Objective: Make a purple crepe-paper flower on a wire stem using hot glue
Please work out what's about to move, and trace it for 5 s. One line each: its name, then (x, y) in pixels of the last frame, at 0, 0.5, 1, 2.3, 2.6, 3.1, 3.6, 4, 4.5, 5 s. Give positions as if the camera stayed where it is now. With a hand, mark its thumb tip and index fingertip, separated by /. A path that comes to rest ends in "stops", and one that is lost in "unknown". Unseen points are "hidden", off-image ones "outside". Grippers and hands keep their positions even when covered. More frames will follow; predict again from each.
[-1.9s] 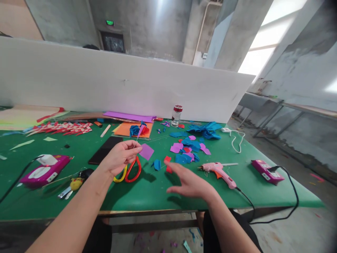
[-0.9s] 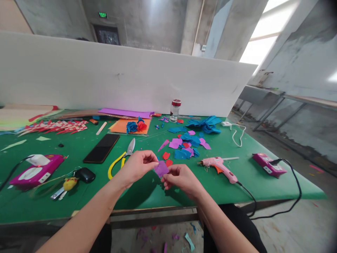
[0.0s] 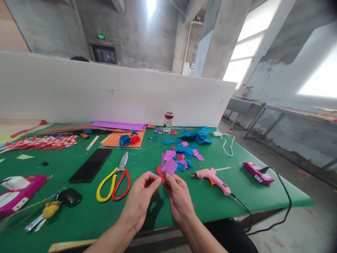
purple crepe-paper petal: (170, 167) (170, 166) (169, 167) (163, 172) (164, 171) (166, 173) (167, 173) (165, 174) (155, 183) (153, 182)
wire stem with purple paper bud: (163, 161) (164, 163) (164, 164) (156, 169) (156, 170) (155, 171) (164, 169) (162, 171) (146, 188) (145, 188)
left hand: (163, 177)/(160, 182) (169, 181)/(165, 186) (168, 181)/(165, 186) (158, 173)/(162, 172) (157, 172)/(160, 170) (157, 173)/(160, 168) (153, 170)/(156, 167) (153, 170)/(155, 168) (153, 171)/(151, 182) (151, 177)/(148, 180)
right hand: (165, 172)/(162, 176) (164, 174)/(161, 175) (164, 175)/(160, 172) (159, 180)/(156, 182) (160, 179)/(156, 179) (164, 180)/(158, 179) (166, 182)/(161, 181) (165, 187)/(162, 185) (154, 193)/(151, 197) (152, 196)/(157, 191)

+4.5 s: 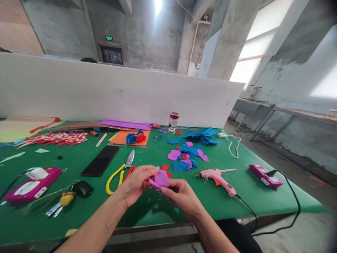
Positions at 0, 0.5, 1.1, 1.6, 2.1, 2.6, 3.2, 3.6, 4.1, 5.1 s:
purple crepe-paper petal: (162, 179) (160, 178) (162, 171) (163, 174) (163, 173) (163, 173) (170, 166) (170, 166) (171, 168) (166, 166)
wire stem with purple paper bud: (153, 183) (152, 183) (158, 176) (157, 176) (157, 176) (158, 175) (166, 169) (166, 169) (165, 168) (161, 166)
left hand: (160, 167)/(158, 178) (159, 173)/(155, 176) (161, 169)/(158, 173) (163, 170)/(160, 174) (157, 170)/(159, 169) (156, 169)/(161, 166) (169, 175)/(168, 173) (168, 172)/(169, 172) (170, 174)/(170, 174) (166, 171)/(163, 174)
right hand: (161, 188)/(158, 192) (159, 190)/(163, 187) (163, 184)/(166, 186) (163, 185)/(166, 186) (163, 184)/(164, 182) (164, 183)/(165, 183) (169, 176)/(170, 177) (170, 176)/(170, 176) (168, 177)/(169, 178) (166, 179)/(164, 182)

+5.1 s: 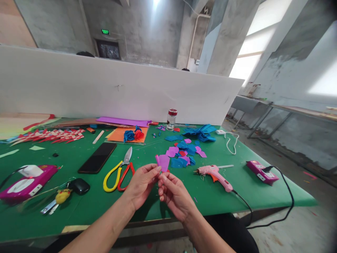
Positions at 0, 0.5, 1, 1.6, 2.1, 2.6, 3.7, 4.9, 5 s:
wire stem with purple paper bud: (158, 162) (158, 163) (159, 164) (159, 164) (160, 164) (159, 164) (162, 166) (165, 163) (165, 164)

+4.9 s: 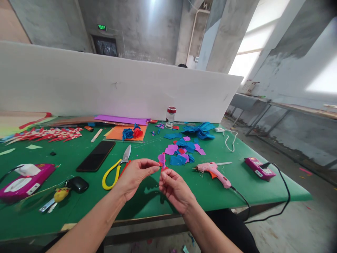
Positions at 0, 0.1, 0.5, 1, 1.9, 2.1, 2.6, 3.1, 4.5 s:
purple crepe-paper petal: (162, 160) (161, 160) (159, 161) (159, 161) (159, 162) (159, 162) (159, 161) (160, 162) (170, 167)
wire stem with purple paper bud: (164, 161) (163, 161) (160, 162) (160, 163) (159, 164) (159, 163) (160, 163) (160, 164) (169, 169)
left hand: (161, 168)/(160, 166) (162, 169)/(161, 167) (165, 169)/(163, 168) (164, 169)/(165, 168) (165, 170)/(160, 173) (166, 170)/(161, 172) (159, 164)/(155, 162) (160, 165)/(157, 167) (171, 174)/(167, 174)
right hand: (163, 173)/(164, 176) (162, 173)/(163, 176) (160, 176)/(161, 178) (160, 176)/(162, 179) (159, 178)/(161, 180) (161, 176)/(161, 176) (164, 172)/(163, 167) (164, 171)/(162, 172) (168, 171)/(165, 171)

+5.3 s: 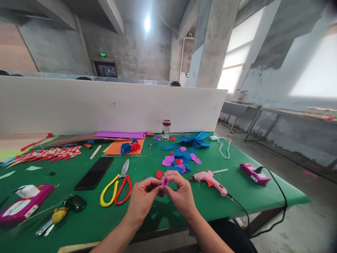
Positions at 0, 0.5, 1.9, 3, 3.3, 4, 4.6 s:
purple crepe-paper petal: (165, 182) (164, 177) (167, 178) (161, 186) (161, 187) (164, 190) (160, 180)
wire stem with purple paper bud: (165, 182) (164, 178) (166, 179) (161, 186) (161, 187) (164, 190) (160, 180)
left hand: (167, 187)/(165, 188) (167, 186)/(164, 186) (166, 187)/(163, 190) (160, 183)/(163, 184) (160, 184)/(164, 185) (163, 186)/(166, 189) (164, 183)/(160, 186)
right hand: (161, 185)/(161, 185) (161, 183)/(158, 182) (165, 183)/(165, 181) (169, 183)/(166, 183) (166, 186)/(164, 187) (167, 187)/(166, 192) (165, 185)/(164, 174)

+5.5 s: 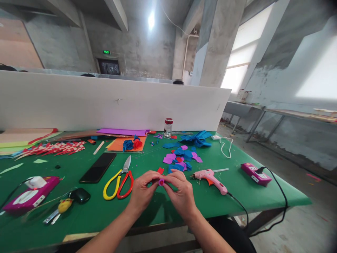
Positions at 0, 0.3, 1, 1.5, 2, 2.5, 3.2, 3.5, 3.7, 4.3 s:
purple crepe-paper petal: (161, 182) (159, 175) (163, 179) (163, 180) (163, 180) (164, 179) (164, 180) (163, 181) (156, 173) (153, 166)
wire stem with purple paper bud: (161, 182) (159, 175) (162, 178) (163, 179) (163, 179) (163, 179) (163, 180) (163, 181) (156, 173) (154, 168)
left hand: (162, 179)/(164, 180) (155, 174)/(159, 175) (155, 175)/(159, 175) (156, 175)/(160, 177) (156, 175)/(161, 177) (157, 176)/(162, 177) (160, 177)/(163, 180) (160, 177)/(163, 180) (160, 175)/(160, 178) (162, 178)/(160, 179)
right hand: (163, 182)/(159, 178) (171, 174)/(171, 178) (168, 183)/(168, 184) (169, 183)/(168, 187) (170, 182)/(169, 187) (170, 182)/(169, 187) (170, 182)/(169, 188) (169, 183)/(165, 179) (175, 176)/(171, 170) (157, 176)/(157, 172)

